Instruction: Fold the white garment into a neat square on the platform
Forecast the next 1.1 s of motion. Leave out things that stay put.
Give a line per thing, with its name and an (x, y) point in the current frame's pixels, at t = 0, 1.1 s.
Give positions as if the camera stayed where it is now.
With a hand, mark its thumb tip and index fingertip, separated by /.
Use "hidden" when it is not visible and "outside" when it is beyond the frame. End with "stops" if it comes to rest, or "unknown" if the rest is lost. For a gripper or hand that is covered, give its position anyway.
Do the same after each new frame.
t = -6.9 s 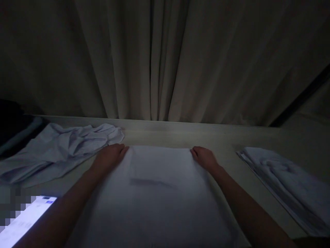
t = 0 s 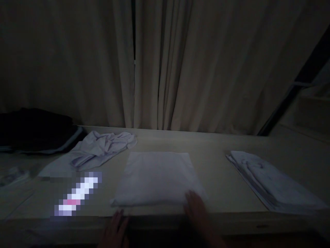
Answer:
white garment: (157, 179) (161, 190)
right hand: (188, 206)/(186, 195) (208, 218)/(198, 206)

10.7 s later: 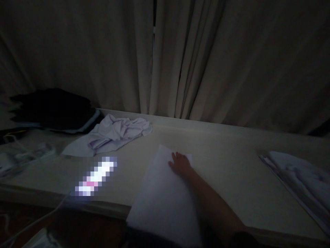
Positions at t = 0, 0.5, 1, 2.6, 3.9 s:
white garment: (164, 193) (198, 179) (200, 180) (198, 189) (196, 189)
right hand: (169, 161)/(173, 153) (229, 189)/(234, 190) (227, 222)/(217, 205) (230, 237)/(222, 216) (233, 237)/(222, 217)

